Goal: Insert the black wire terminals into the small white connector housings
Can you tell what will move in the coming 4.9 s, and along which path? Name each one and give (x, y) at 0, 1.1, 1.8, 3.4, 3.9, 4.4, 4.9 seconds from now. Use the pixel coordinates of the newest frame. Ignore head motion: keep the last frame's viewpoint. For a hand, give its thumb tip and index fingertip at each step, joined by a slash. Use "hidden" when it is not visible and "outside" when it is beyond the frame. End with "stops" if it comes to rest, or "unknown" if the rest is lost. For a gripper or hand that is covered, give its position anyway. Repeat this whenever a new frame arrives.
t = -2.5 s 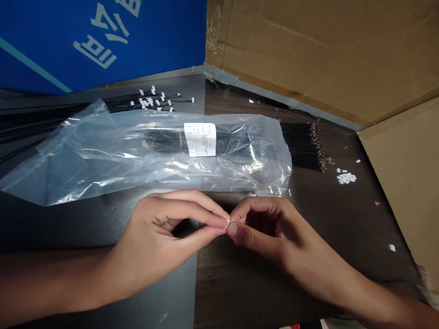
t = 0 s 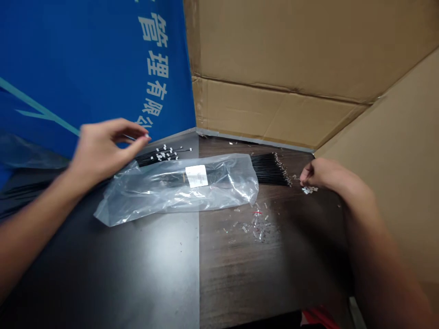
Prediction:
small white connector housing: hidden (215, 234) (217, 232) (215, 228) (214, 227) (211, 224) (210, 226)
thin black wire with metal terminals: hidden hidden hidden (285, 153) (270, 167) (248, 189) (210, 225)
left hand: (148, 134)/(152, 135) (211, 236)/(215, 244) (215, 233)/(217, 239) (216, 232)/(215, 230) (217, 233)/(216, 229) (214, 228)/(212, 229) (213, 226)/(212, 231)
right hand: (295, 176)/(302, 179) (241, 185)/(244, 189) (282, 160)/(283, 160) (319, 137)/(323, 134) unknown

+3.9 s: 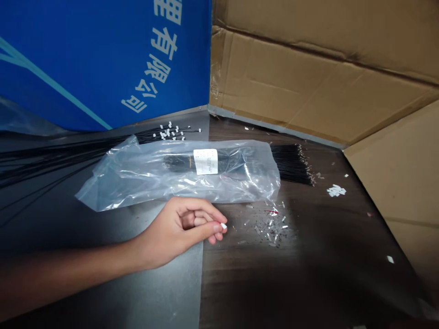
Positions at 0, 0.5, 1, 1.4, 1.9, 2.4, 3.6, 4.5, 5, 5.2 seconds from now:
small white connector housing: (224, 226) (222, 223) (219, 224) (221, 223) (220, 223) (221, 224) (215, 214) (212, 212) stops
thin black wire with metal terminals: (295, 160) (268, 183) (222, 224) (222, 224) (223, 224) (225, 225) (223, 223) (222, 222) (223, 219) (227, 213)
left hand: (227, 233)/(226, 228) (226, 228)/(222, 229) (224, 224)/(221, 230) (223, 237)/(225, 222) (220, 233)/(226, 223) (223, 231)/(228, 223) (219, 223)/(217, 214) (211, 215)/(213, 211) (214, 214)/(213, 207) (218, 215)/(215, 209)

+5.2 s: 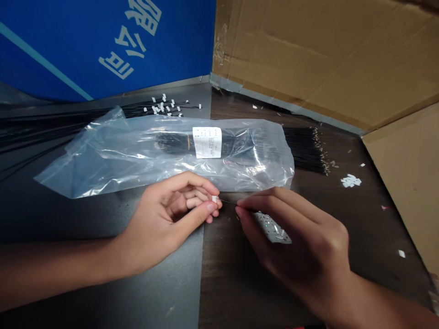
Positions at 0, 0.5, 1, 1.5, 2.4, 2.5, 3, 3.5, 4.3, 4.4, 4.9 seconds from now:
small white connector housing: (215, 198) (214, 196) (216, 205) (223, 211) (224, 213) (224, 213) (225, 215) (224, 215) (225, 223) stops
thin black wire with metal terminals: (231, 204) (231, 203) (227, 210) (229, 218) (230, 218) (230, 218) (230, 219) (229, 219) (228, 225) stops
left hand: (220, 205)/(218, 198) (219, 202)/(215, 197) (221, 215)/(218, 207) (222, 219)/(228, 210) (227, 221)/(233, 213) (226, 220)/(232, 212) (224, 222)/(232, 216) (224, 220)/(233, 218) (219, 221)/(233, 227) stops
right hand: (250, 211)/(243, 219) (254, 226)/(247, 219) (238, 217)/(231, 221) (232, 224)/(234, 233) (233, 220)/(234, 230) (233, 220)/(233, 230) (233, 222)/(233, 230) (235, 224)/(233, 230) (232, 232)/(233, 237) (231, 232)/(232, 237) (226, 233)/(231, 238)

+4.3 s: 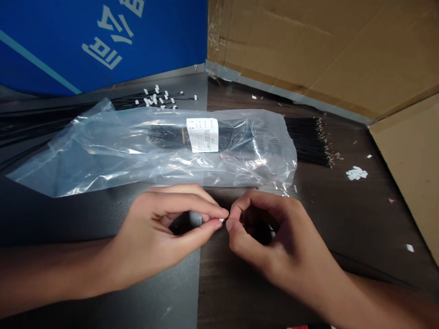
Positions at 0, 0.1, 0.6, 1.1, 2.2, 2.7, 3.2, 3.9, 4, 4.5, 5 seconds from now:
thin black wire with metal terminals: (226, 223) (225, 223) (223, 225) (222, 220) (214, 174) hidden hidden hidden hidden hidden hidden
left hand: (216, 218)/(231, 225) (216, 218)/(229, 224) (215, 220)/(229, 225) (215, 218)/(230, 216) (121, 105)/(127, 124) unknown
right hand: (229, 230)/(231, 236) (229, 230)/(230, 235) (223, 231)/(228, 237) (222, 223)/(227, 232) (223, 253)/(217, 210) (315, 157)/(300, 147) (351, 164)/(356, 166) (335, 165)/(338, 165) (336, 165)/(338, 165) (312, 171)/(315, 166) (216, 251)/(239, 225)

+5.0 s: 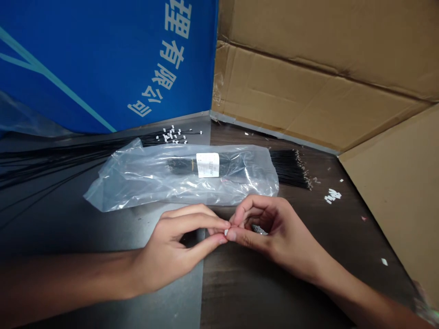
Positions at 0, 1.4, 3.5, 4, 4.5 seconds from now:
small white connector housing: (226, 232) (227, 236) (227, 228) (223, 221) (223, 221)
thin black wire with metal terminals: hidden hidden hidden (241, 224) (228, 223)
left hand: (223, 235)/(231, 230) (228, 237)/(227, 240) (228, 233)/(229, 232) (222, 223)/(223, 226) (223, 223)/(222, 226)

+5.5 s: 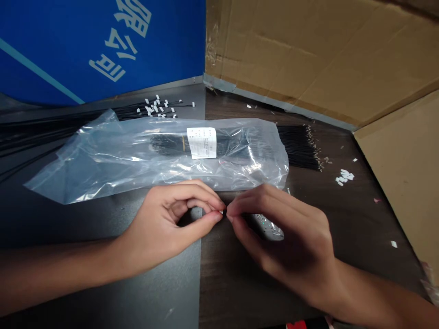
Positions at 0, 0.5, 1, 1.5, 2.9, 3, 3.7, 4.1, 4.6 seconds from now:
small white connector housing: (222, 212) (220, 223) (221, 220) (222, 212) (225, 212) (225, 212) (225, 216) (226, 218) (227, 220)
thin black wire with metal terminals: (226, 215) (229, 230) (263, 230) (228, 218) (229, 217) (229, 217) (228, 220) (229, 222) (230, 223)
left hand: (221, 214)/(225, 217) (208, 235)/(229, 239) (215, 216)/(228, 223) (221, 214)/(223, 218) (223, 218)/(224, 221) (223, 217)/(224, 221) (224, 220)/(229, 225) (224, 221)/(229, 226) (225, 222)/(230, 229)
right hand: (243, 218)/(233, 226) (235, 227)/(227, 240) (238, 229)/(231, 233) (231, 223)/(232, 238) (228, 216)/(231, 233) (228, 216)/(231, 233) (230, 227)/(230, 236) (235, 235)/(235, 242) (236, 238)/(234, 242)

